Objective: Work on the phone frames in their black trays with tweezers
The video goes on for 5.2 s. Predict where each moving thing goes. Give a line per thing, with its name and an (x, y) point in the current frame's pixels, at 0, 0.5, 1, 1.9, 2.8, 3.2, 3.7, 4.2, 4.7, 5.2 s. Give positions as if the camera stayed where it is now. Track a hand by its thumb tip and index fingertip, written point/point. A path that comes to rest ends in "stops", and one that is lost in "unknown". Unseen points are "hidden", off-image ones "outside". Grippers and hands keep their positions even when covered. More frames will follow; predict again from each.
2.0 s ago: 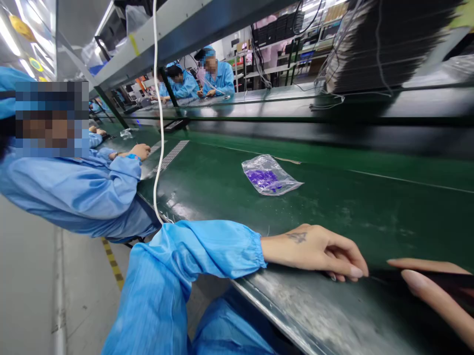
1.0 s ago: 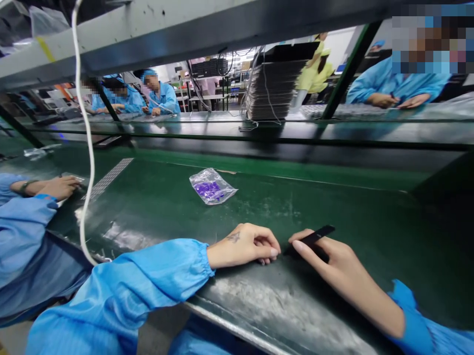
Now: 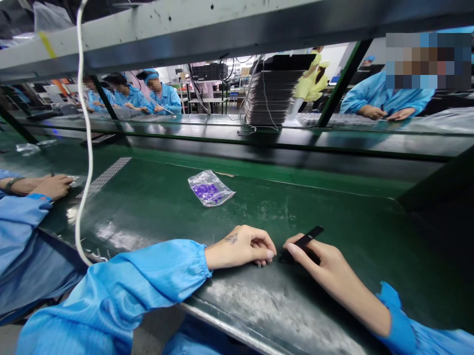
black tweezers: (302, 242) (303, 242) (306, 243) (313, 250) (311, 248) (308, 247) (309, 221) hidden hidden hidden
black tray with phone frame: hidden (405, 172) (405, 172) (405, 172) (405, 172) (405, 172) (405, 172) (381, 174) (341, 178) (282, 219)
left hand: (276, 256)/(274, 257) (276, 256)/(274, 257) (276, 256)/(273, 257) (276, 256)/(273, 256) (277, 256)/(273, 257) (277, 256)/(273, 257) (276, 261)/(272, 262) (273, 261)/(274, 265) (276, 258)/(274, 260) (254, 204)/(248, 202)
right hand: (287, 242)/(285, 250) (286, 243)/(284, 251) (291, 241)/(290, 258) (291, 242)/(281, 237) (290, 244)/(285, 239) (291, 243)/(283, 236) (312, 222)/(301, 217) (345, 183)/(357, 179) (318, 191)/(324, 188) (319, 267)/(314, 267)

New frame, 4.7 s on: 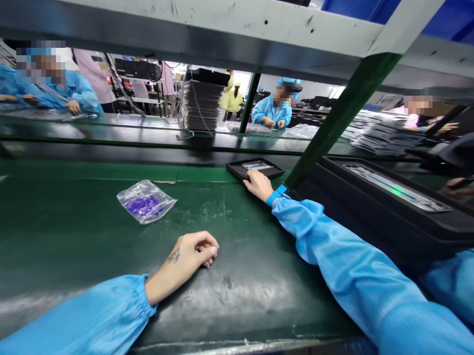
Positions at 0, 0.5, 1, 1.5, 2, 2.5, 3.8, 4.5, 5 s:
black tweezers: hidden hidden hidden (235, 198) (229, 203) (227, 204) (229, 222) (224, 227) (227, 219)
black tray with phone frame: (255, 170) (216, 213) (221, 253) (228, 310) stops
left hand: (217, 249)/(216, 251) (188, 207)/(185, 205) (201, 220)/(200, 219) (207, 220)/(210, 219) (207, 223)/(211, 221) (207, 224)/(211, 220) (200, 228)/(206, 220) (200, 228)/(207, 225) (198, 226)/(206, 226)
right hand: (243, 181)/(246, 178) (246, 245)/(243, 245) unknown

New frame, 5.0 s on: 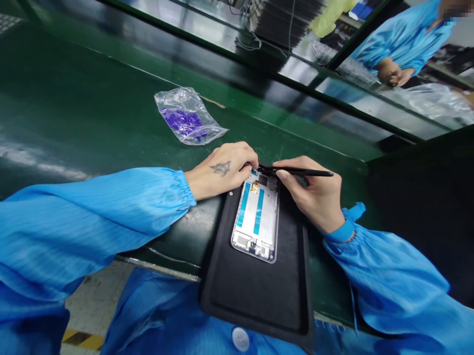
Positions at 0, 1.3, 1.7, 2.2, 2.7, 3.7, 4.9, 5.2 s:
left hand: (248, 166)/(255, 170) (247, 167)/(254, 174) (245, 171)/(255, 180) stops

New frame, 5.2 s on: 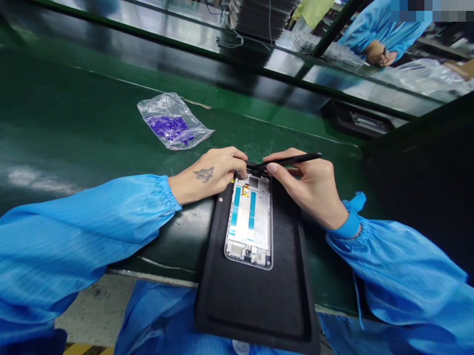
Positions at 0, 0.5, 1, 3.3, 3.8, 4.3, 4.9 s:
black tweezers: (285, 161) (285, 161) (291, 161) hidden outside (376, 124) (282, 133)
black tray with phone frame: (359, 119) (359, 119) (359, 119) (331, 110) (309, 118) (253, 228) (254, 226)
left hand: (229, 169)/(245, 178) (229, 169)/(245, 178) (232, 168)/(246, 177) (297, 102)/(296, 106) (284, 123)/(282, 123) (268, 298)/(258, 278) (192, 128)/(198, 131)

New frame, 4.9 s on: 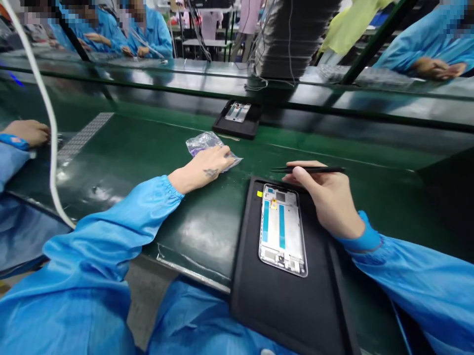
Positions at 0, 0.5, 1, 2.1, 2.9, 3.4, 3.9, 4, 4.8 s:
black tweezers: (310, 170) (305, 172) (304, 172) (303, 180) (302, 180) (312, 176) (318, 174) (320, 175) (309, 186)
left hand: (223, 164)/(228, 166) (222, 163)/(223, 166) (225, 164)/(221, 166) (255, 180)/(260, 187) (261, 183)/(262, 187) (246, 185)/(254, 188) (242, 178)/(251, 183) (248, 179)/(256, 182) (263, 196)/(266, 193)
right hand: (291, 169)/(287, 166) (290, 169)/(286, 169) (288, 170)/(284, 169) (290, 176)/(284, 174) (287, 179)/(283, 177) (296, 174)/(291, 172) (301, 172)/(294, 170) (300, 173)/(295, 171) (287, 185)/(282, 186)

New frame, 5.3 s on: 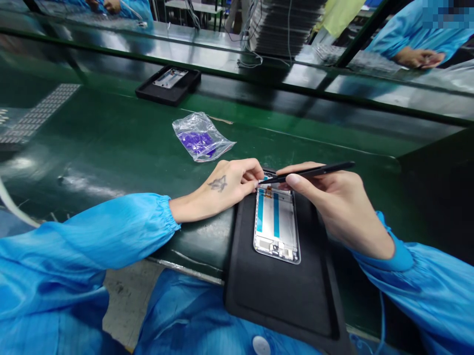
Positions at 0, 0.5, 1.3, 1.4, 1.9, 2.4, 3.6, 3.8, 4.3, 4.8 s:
black tweezers: (307, 173) (312, 168) (304, 172) (317, 170) (326, 181) (304, 196) (302, 193) (302, 193) stops
left hand: (258, 181)/(264, 183) (259, 178)/(267, 176) (256, 182)/(263, 181) (263, 195)/(265, 195) (278, 291)/(270, 277) (254, 186)/(259, 185) stops
right hand: (285, 174)/(278, 175) (290, 170)/(284, 173) (287, 173)/(279, 172) (294, 171)/(287, 169) (296, 183)/(289, 179) (282, 196)/(273, 192) (282, 194)/(273, 188) stops

